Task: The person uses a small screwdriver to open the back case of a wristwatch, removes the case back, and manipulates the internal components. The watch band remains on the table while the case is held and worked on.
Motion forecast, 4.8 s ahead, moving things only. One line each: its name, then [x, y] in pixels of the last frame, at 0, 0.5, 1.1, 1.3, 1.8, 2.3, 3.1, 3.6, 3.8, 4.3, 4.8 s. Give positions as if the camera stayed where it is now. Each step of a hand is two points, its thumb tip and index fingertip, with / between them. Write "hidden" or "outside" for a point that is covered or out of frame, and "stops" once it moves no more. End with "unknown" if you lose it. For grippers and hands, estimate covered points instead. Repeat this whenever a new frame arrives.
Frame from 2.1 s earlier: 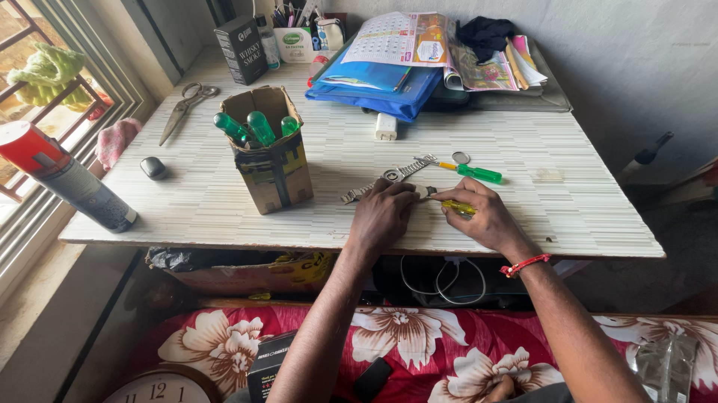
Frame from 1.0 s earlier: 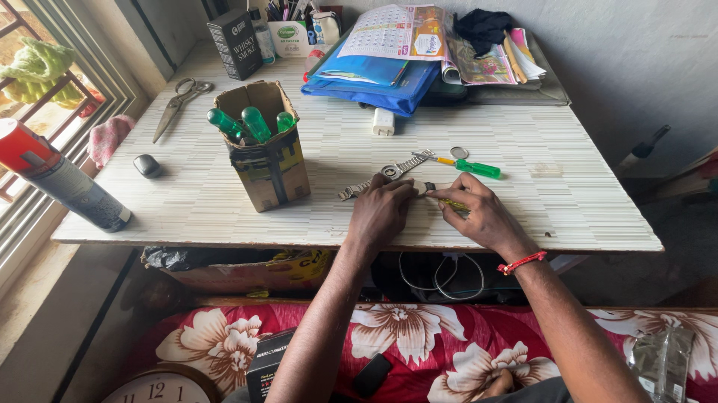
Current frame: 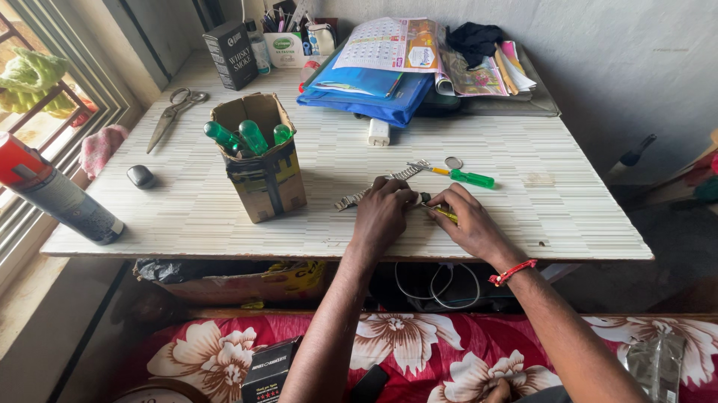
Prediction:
small yellow screwdriver: [443, 213] [440, 209] [413, 191] [396, 203] [398, 206] [403, 208] hidden hidden hidden hidden hidden
left hand: [403, 201]/[412, 200] [415, 209]/[416, 194] [416, 200]/[409, 191] [396, 207]/[389, 200] [398, 209]/[395, 203] [403, 209]/[391, 212] [410, 211]/[399, 209] [409, 210]/[397, 209] [408, 205]/[395, 204] stops
right hand: [429, 215]/[431, 205] [428, 206]/[434, 202] [425, 192]/[424, 189] [418, 217]/[418, 188] [419, 210]/[418, 194] [419, 210]/[416, 193] [418, 208]/[416, 191] [418, 207]/[418, 190] [419, 203]/[419, 189] stops

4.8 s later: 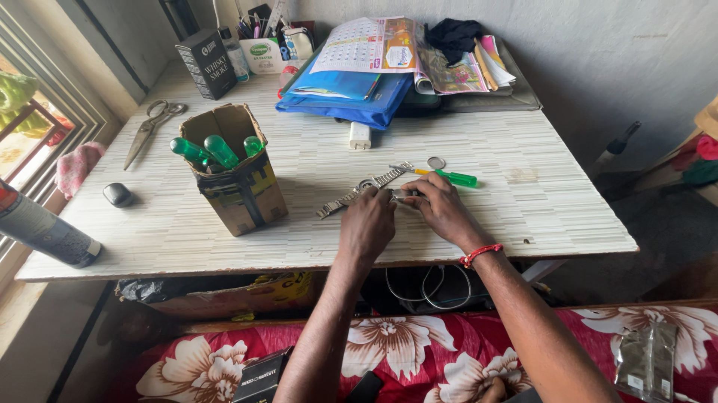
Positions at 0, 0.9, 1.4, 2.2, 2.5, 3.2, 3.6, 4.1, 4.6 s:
wristwatch with leather strap: [402, 195] [403, 199] [396, 198] [414, 189] [417, 185] [416, 184] [416, 186] [416, 189] [416, 192]
small yellow screwdriver: hidden hidden [365, 201] [384, 200] [386, 206] hidden hidden hidden hidden
left hand: [394, 205]/[384, 207] [398, 209]/[388, 212] [384, 202]/[365, 195] [391, 197]/[394, 192] [396, 202]/[399, 198] [402, 204]/[404, 197] [403, 203]/[403, 196] [403, 202]/[403, 200] [403, 204]/[402, 202]
right hand: [405, 201]/[404, 189] [406, 202]/[402, 192] [400, 209]/[397, 194] [418, 202]/[407, 172] [415, 200]/[408, 177] [415, 197]/[408, 175] [415, 198]/[407, 177] [415, 202]/[408, 180] [415, 205]/[406, 186]

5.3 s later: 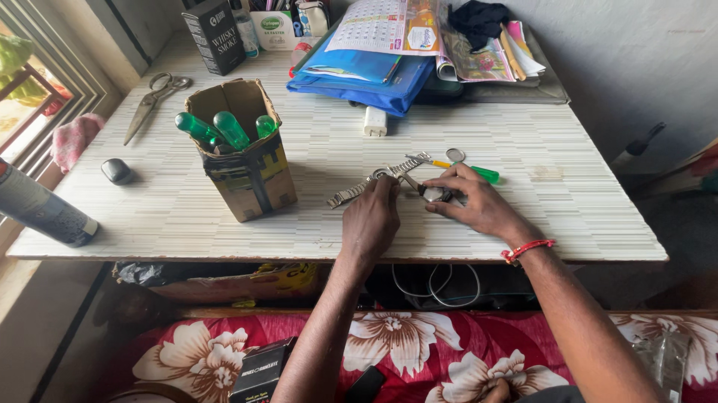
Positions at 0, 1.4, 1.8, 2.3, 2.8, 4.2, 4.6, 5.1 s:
silver metal-band wristwatch: [380, 176] [381, 152] stops
left hand: [393, 188]/[391, 189] [409, 205]/[404, 199] [411, 201]/[405, 200] [414, 202]/[414, 197] [398, 203]/[404, 199] [403, 196]/[407, 196] [401, 198]/[408, 200] [401, 214]/[407, 206]

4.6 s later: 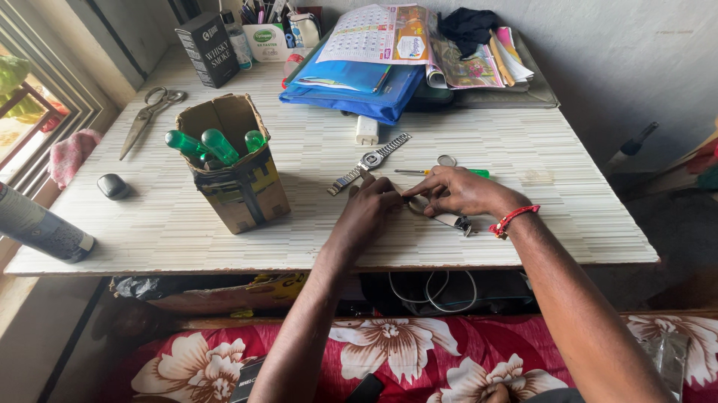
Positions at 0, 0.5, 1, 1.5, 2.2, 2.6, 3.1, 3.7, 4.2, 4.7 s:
wristwatch with leather strap: [417, 204] [416, 203] [418, 202] [423, 202] [425, 203] [426, 202] [424, 189] stops
left hand: [392, 205]/[399, 208] [393, 222]/[398, 213] [393, 203]/[399, 201] [409, 217]/[407, 207] [408, 212]/[408, 203] [413, 212]/[410, 201] [409, 210]/[406, 192] [406, 205]/[404, 197] [405, 207]/[403, 196] [413, 194]/[402, 202]
right hand: [426, 218]/[404, 196] [425, 219]/[404, 196] [426, 215]/[418, 187] [418, 208]/[413, 195] [425, 194]/[421, 189] [425, 190]/[418, 188] [424, 173]/[414, 175] [423, 174]/[407, 179] stops

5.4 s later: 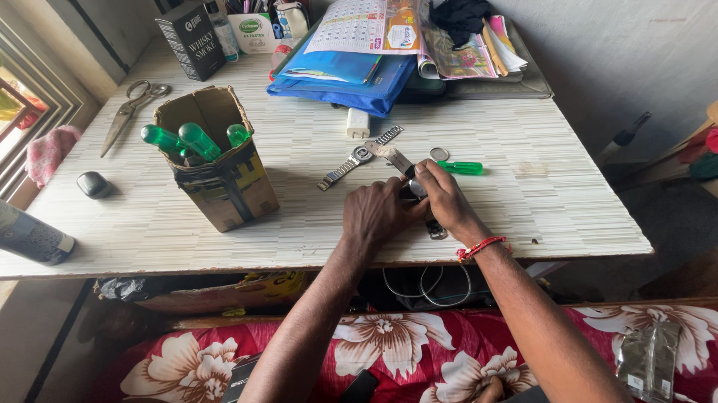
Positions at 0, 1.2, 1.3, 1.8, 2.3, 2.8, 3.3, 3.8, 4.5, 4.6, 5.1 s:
wristwatch with leather strap: [417, 187] [418, 184] [417, 185] [415, 186] [416, 186] [417, 185] [417, 183] [418, 182] [407, 187] [406, 183] [404, 174]
left hand: [433, 203]/[401, 189] [428, 201]/[403, 194] [427, 201]/[399, 195] [428, 202]/[398, 195] [428, 201]/[395, 198] [427, 201]/[394, 201] [426, 201]/[401, 191] [425, 195]/[408, 175] [382, 163]/[390, 177] [379, 163]/[386, 175] [369, 164]/[367, 161]
right hand: [420, 168]/[409, 181] [422, 165]/[407, 177] [422, 166]/[407, 177] [419, 167]/[409, 179] [421, 167]/[407, 178] [422, 168]/[408, 179] [423, 164]/[407, 178] [425, 163]/[410, 179] [407, 188]/[404, 178] [403, 199]/[403, 174] [406, 188]/[403, 166]

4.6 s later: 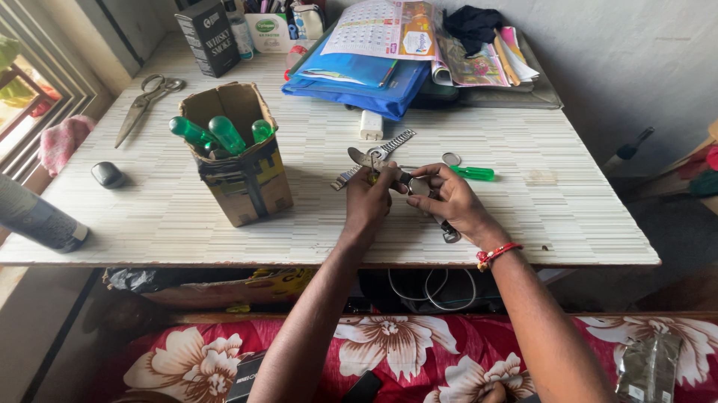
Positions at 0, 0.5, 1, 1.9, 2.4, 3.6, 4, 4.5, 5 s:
wristwatch with leather strap: [418, 186] [417, 177] [424, 173] [434, 177] [441, 169] [432, 165] stops
small yellow screwdriver: [374, 174] [363, 176] [357, 169] [399, 187] [400, 172] hidden hidden hidden hidden
left hand: [393, 165]/[399, 178] [383, 166]/[380, 163] [393, 167]/[345, 137] [424, 193]/[408, 148] [404, 181]/[404, 170] [413, 189]/[414, 177] [418, 192]/[419, 180] stops
right hand: [414, 202]/[415, 178] [419, 191]/[416, 170] [422, 187]/[425, 164] [432, 195]/[436, 150] [432, 181]/[447, 137] [439, 174]/[439, 143] [432, 180]/[439, 139] [429, 183]/[439, 140] [430, 182]/[433, 147]

